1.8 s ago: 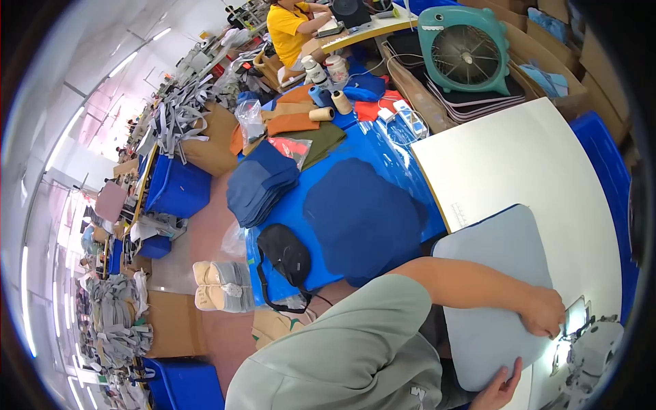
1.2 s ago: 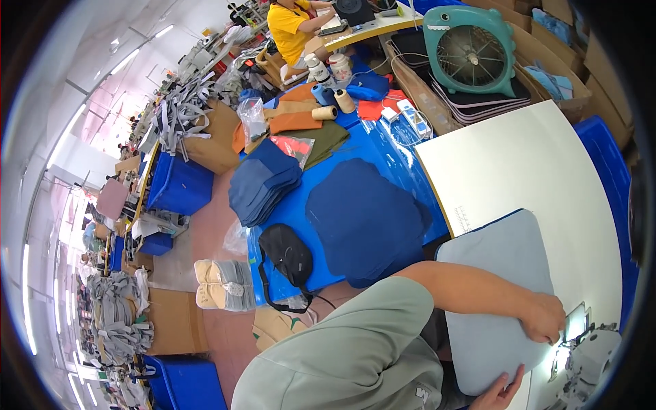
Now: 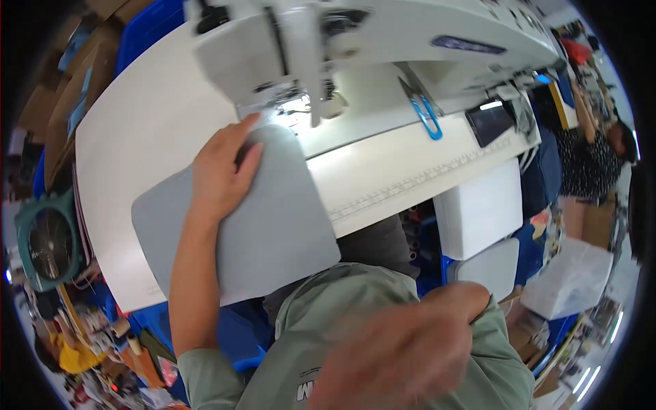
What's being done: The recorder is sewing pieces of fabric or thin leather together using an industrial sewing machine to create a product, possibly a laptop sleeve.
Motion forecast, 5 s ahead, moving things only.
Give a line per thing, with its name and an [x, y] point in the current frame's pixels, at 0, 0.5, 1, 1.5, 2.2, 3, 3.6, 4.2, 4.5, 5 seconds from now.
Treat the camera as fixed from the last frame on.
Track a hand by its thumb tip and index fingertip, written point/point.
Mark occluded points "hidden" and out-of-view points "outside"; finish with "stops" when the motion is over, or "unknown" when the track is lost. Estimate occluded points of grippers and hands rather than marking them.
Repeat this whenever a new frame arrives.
grey fabric panel: [244, 217] [240, 222] [236, 222] [236, 223] [240, 221] [255, 227] [256, 223] [250, 229] [239, 221] [234, 223]
left hand: [261, 148]/[263, 131] [244, 155]/[239, 153] [261, 153]/[273, 138] [264, 150]/[274, 139] [266, 151]/[275, 139] [249, 156]/[258, 140] [254, 155]/[262, 138] [265, 151]/[276, 136] stops
right hand: [387, 402]/outside [309, 226]/[308, 179] [310, 232]/[302, 203] [310, 228]/[306, 196] [311, 227]/[308, 193] [296, 223]/[291, 194] [302, 224]/[296, 197] [308, 229]/[304, 195] [316, 227]/[309, 197] [313, 227]/[308, 194]

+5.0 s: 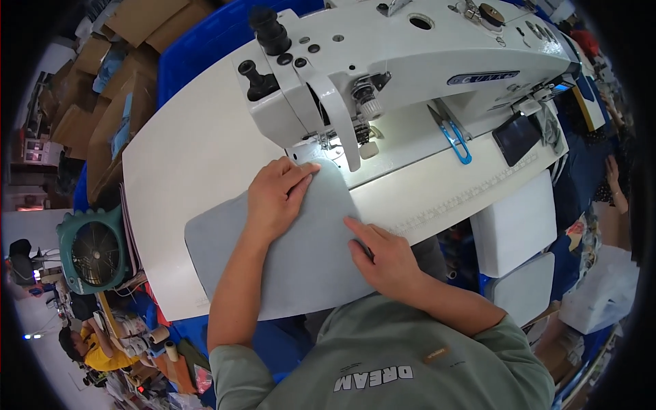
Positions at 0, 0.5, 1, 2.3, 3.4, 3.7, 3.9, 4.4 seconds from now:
grey fabric panel: [281, 246] [283, 247] [282, 244] [285, 243] [281, 232] [276, 230] [281, 228] [282, 228]
left hand: [307, 179]/[315, 169] [309, 180]/[316, 168] [309, 182]/[316, 170] [319, 168]/[301, 164] [309, 141]/[300, 129] [342, 256]/[340, 228] [349, 282]/[353, 259] [337, 279]/[352, 263]
right hand: [353, 249]/[348, 220] [353, 248]/[347, 224] [345, 228]/[341, 204] [345, 225]/[343, 196] [334, 200]/[332, 170] [342, 205]/[340, 181] [381, 257]/[377, 247] [364, 270]/[363, 282]

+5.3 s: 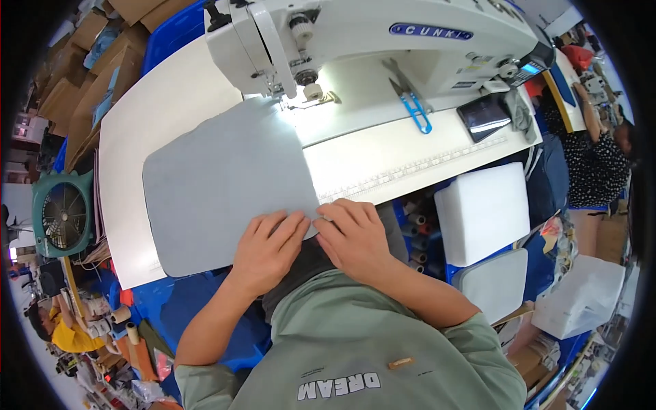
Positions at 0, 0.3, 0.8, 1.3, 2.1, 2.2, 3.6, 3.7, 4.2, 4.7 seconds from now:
grey fabric panel: [231, 187] [227, 178] [211, 128] [207, 109] [204, 151] [204, 159] [252, 201] [254, 198] [258, 204] [261, 216]
left hand: [296, 246]/[305, 221] [301, 225]/[312, 204] [281, 157]/[290, 137] [256, 144]/[284, 125] [266, 144]/[288, 117] [272, 145]/[287, 117] [233, 141]/[229, 123] [253, 157]/[251, 136] [276, 167]/[278, 143] [245, 239]/[247, 217]
right hand: [324, 234]/[319, 223] [324, 216]/[325, 211] [302, 147]/[302, 142] [302, 130]/[300, 119] [303, 131]/[299, 117] [304, 146]/[302, 133] [330, 247]/[342, 262] [329, 250]/[337, 262] [329, 258]/[329, 244] [317, 265]/[313, 260]

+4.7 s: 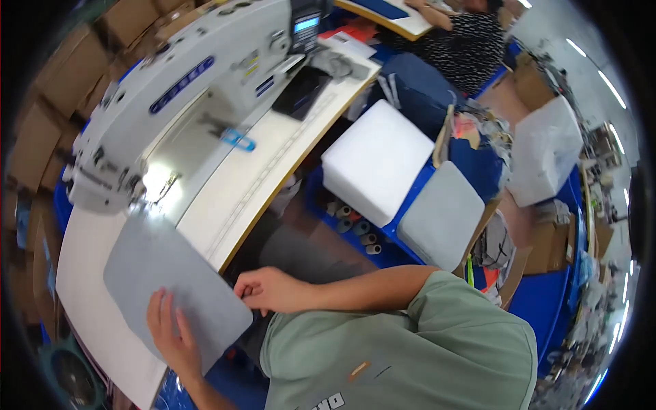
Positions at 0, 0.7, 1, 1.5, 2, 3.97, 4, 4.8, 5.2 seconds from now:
grey fabric panel: [176, 289] [178, 297] [183, 285] [180, 287] [176, 287] [120, 235] [118, 235] [108, 215] [107, 214]
left hand: [176, 312]/[168, 295] [236, 317]/[262, 309] [234, 314]/[263, 311] [245, 310]/[263, 313] [250, 311]/[264, 312] [167, 255]/[172, 229] [164, 250]/[170, 225] [155, 242]/[160, 216] [153, 238]/[158, 213]
right hand: [243, 303]/[238, 301] [249, 292]/[249, 292] [249, 292]/[257, 293] [250, 292]/[260, 291] [263, 293]/[259, 285] [185, 231]/[185, 228] [183, 227]/[183, 225] [179, 213]/[166, 208] [182, 214]/[168, 207]

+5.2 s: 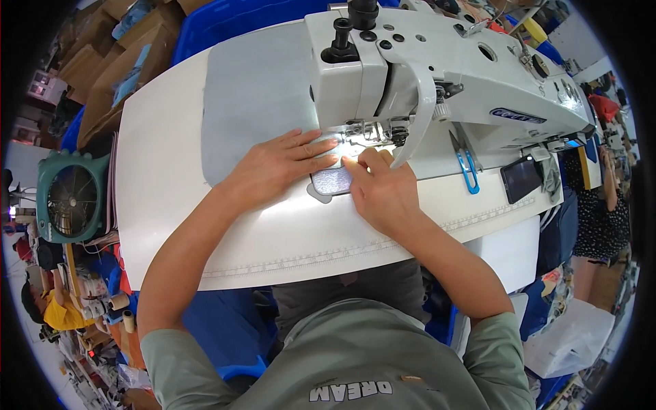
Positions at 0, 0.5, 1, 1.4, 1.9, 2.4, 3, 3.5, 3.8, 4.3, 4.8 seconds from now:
grey fabric panel: [264, 102] [244, 135] [252, 185] [244, 190] [245, 186] [246, 196] [291, 216] [284, 216] [278, 208] [248, 164] [275, 225]
white foam sheet: [509, 254] [509, 254] [509, 254] [509, 254] [509, 254] [509, 254] [509, 254] [497, 254] [501, 262] [420, 287] [324, 275]
left hand: [303, 173]/[333, 156] [313, 171]/[337, 146] [339, 172]/[332, 143] [325, 171]/[339, 159] [323, 169]/[335, 158] [328, 171]/[339, 155] [308, 258]/[322, 227] [292, 291]/[296, 253] [282, 263]/[284, 238] [216, 186]/[223, 179] [295, 277]/[289, 267]
right hand: [357, 181]/[348, 160] [359, 173]/[347, 153] [357, 172]/[355, 154] [305, 285]/[295, 246] [305, 262]/[304, 250] [326, 261]/[315, 244] [458, 270]/[458, 258] [505, 295]/[510, 271] [530, 298]/[534, 288] [415, 351]/[411, 341] [301, 323]/[278, 309]

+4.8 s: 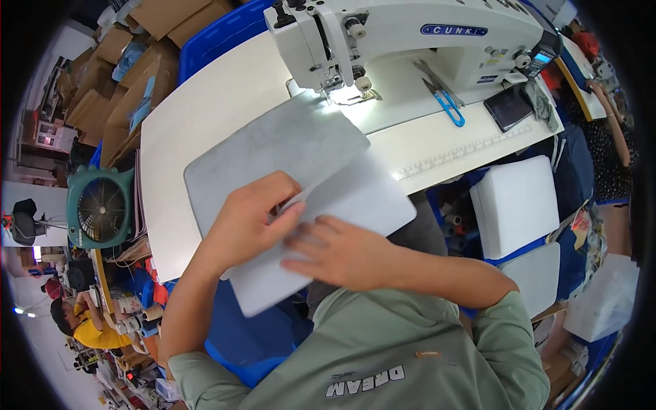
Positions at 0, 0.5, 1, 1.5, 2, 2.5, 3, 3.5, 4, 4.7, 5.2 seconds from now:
grey fabric panel: [275, 164] [279, 163] [282, 180] [276, 193] [279, 189] [273, 177] [270, 176] [283, 172] [283, 168] [285, 169] [276, 167]
navy fabric panel: hidden hidden hidden [372, 215] [362, 217] [352, 219] [342, 221] [350, 213] [342, 212] [336, 220] hidden
white foam sheet: [333, 220] [297, 245] [268, 275] hidden hidden hidden [339, 201] hidden hidden hidden hidden
left hand: [298, 209]/[293, 203] [315, 223]/[313, 217] [212, 252]/[225, 263] [227, 266]/[242, 277] [226, 265]/[247, 269] [215, 241]/[207, 236] [320, 210]/[316, 181] [317, 217]/[326, 181] [315, 215]/[326, 183] [316, 219]/[338, 182] [311, 213]/[331, 184]
right hand: [316, 271]/[292, 257] [322, 255]/[298, 256] [290, 257]/[266, 248] [287, 250]/[272, 242] [259, 259]/[257, 250] [348, 198]/[348, 153] [364, 165]/[364, 147] [356, 199]/[348, 208] [350, 203]/[340, 213] [352, 210]/[348, 223] [366, 212]/[362, 201]

